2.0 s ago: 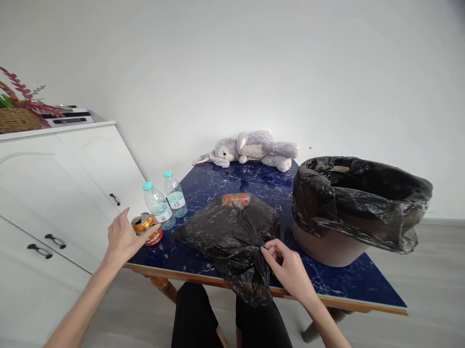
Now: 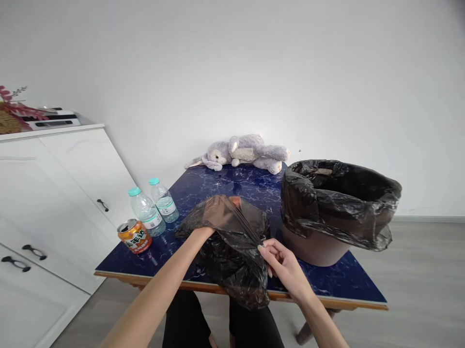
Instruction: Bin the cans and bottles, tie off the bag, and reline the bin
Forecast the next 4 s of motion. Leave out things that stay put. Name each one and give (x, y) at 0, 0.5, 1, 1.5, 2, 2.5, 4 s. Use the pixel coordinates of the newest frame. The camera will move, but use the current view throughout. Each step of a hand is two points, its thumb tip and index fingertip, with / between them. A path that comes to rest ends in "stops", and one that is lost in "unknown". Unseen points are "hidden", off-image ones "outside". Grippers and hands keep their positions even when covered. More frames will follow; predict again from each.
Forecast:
black plastic trash bag: (232, 249) (234, 260) (219, 296) (254, 300) (265, 298) (269, 305) (208, 279)
orange soda can: (231, 203) (225, 233) (127, 188) (191, 195) (186, 203) (182, 202) (182, 202)
left hand: (234, 210)/(230, 203) (222, 256)/(228, 247) (139, 195)/(125, 174) (186, 192)/(194, 189) (199, 195)/(200, 189) (223, 224)/(222, 224) (202, 255)/(206, 238)
right hand: (260, 248)/(261, 252) (263, 247)/(263, 251) (264, 247)/(264, 249) (262, 246)/(262, 251) (263, 247)/(262, 250) (265, 245)/(267, 249) (219, 298)/(216, 269)

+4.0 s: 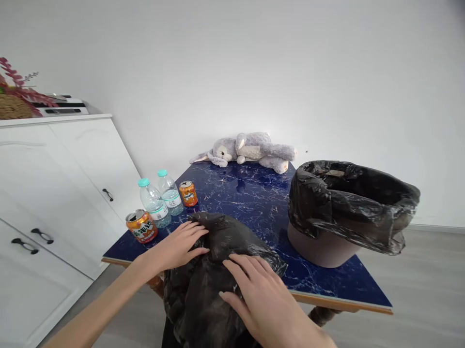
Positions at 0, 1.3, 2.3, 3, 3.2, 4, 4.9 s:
black plastic trash bag: (214, 271) (225, 251) (216, 239) (221, 232) (218, 242) (243, 247) (239, 240)
left hand: (208, 247)/(212, 232) (181, 252)/(190, 235) (186, 237)/(185, 228) (186, 261)/(191, 237) (170, 275)/(182, 259) (234, 263)/(240, 238) (223, 257)/(230, 246)
right hand: (227, 288)/(223, 261) (273, 300)/(242, 265) (228, 246)/(224, 213) (241, 223)/(242, 213) (240, 230)/(242, 219) (246, 225)/(244, 221) (242, 283)/(237, 250)

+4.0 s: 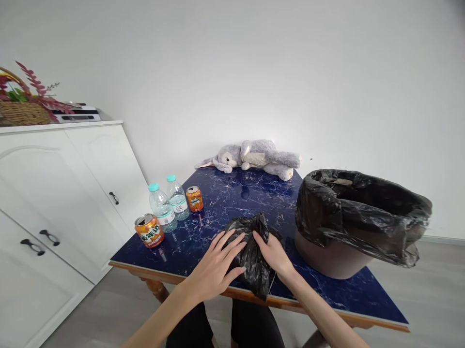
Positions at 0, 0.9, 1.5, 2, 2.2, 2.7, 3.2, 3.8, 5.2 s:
black plastic trash bag: (251, 253) (248, 246) (249, 269) (251, 255) (254, 256) (248, 249) (244, 253) (251, 238) (284, 204)
left hand: (243, 269)/(249, 244) (231, 262)/(237, 252) (222, 285)/(227, 286) (254, 283)/(264, 258) (258, 290)/(265, 258) (250, 290)/(254, 252) (225, 278)/(232, 252) (205, 248)/(210, 243) (209, 250)/(212, 254)
right hand: (254, 230)/(251, 227) (251, 290)/(245, 256) (281, 305)/(254, 288) (269, 251)/(265, 253) (271, 265)/(267, 242) (249, 268)/(246, 247) (244, 274)/(246, 250) (225, 267)/(240, 246) (258, 240)/(255, 226)

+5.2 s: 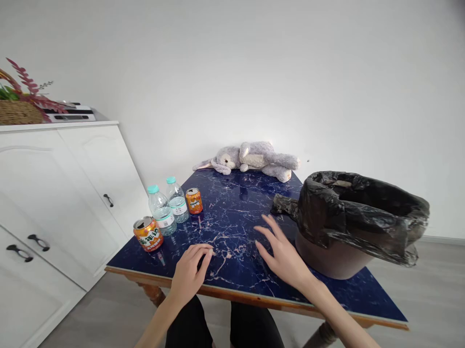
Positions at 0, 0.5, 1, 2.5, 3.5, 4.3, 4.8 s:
mauve trash bin with black liner: (351, 224) (351, 224) (317, 218) (258, 208) stops
left hand: (211, 254)/(214, 258) (216, 257)/(219, 248) (215, 259)/(221, 243) (215, 255)/(219, 240) (215, 255)/(219, 240) (214, 199)/(206, 186) (207, 195)/(202, 190)
right hand: (261, 243)/(257, 229) (374, 284)/(372, 265) (319, 267)/(325, 239) (289, 257)/(281, 238) (289, 258)/(282, 243) (290, 257)/(282, 247) (289, 256)/(281, 247)

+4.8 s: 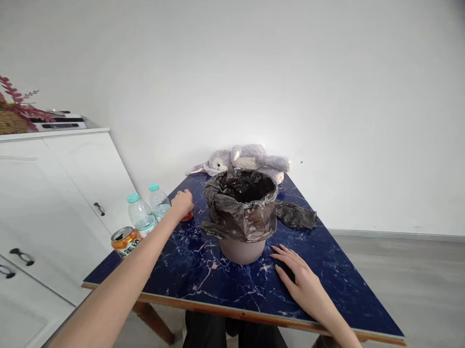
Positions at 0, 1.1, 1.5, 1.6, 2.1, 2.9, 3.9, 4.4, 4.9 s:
orange soda can: (187, 211) (197, 149) (239, 183) (243, 196) hidden hidden hidden hidden hidden
clear water bottle with teal cap: (142, 217) (142, 217) (142, 217) (142, 217) (142, 217) (142, 217) (142, 217) (122, 216) (231, 190)
left hand: (194, 202)/(189, 197) (194, 155)/(180, 139) (240, 188)/(237, 160) (240, 187)/(238, 168) (137, 194)/(121, 181) unknown

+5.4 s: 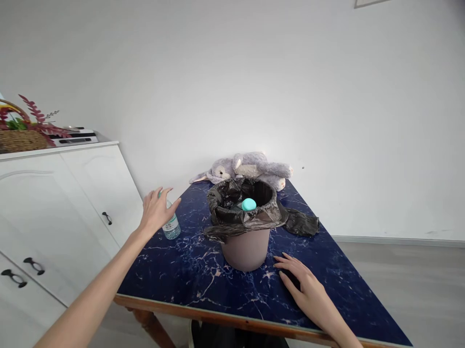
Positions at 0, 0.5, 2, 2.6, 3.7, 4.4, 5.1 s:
clear water bottle with teal cap: (170, 222) (151, 177) (233, 201) (228, 201) stops
left hand: (178, 198)/(173, 189) (141, 175)/(136, 162) (226, 188)/(235, 182) (191, 230)/(188, 225) (192, 252)/(190, 239) (192, 252)/(190, 239) (200, 238)/(207, 236)
right hand: (281, 273)/(273, 268) (280, 274)/(273, 268) (280, 274)/(272, 269) (280, 274)/(272, 268) (280, 272)/(274, 267) (280, 273)/(273, 267) (284, 236)/(277, 233)

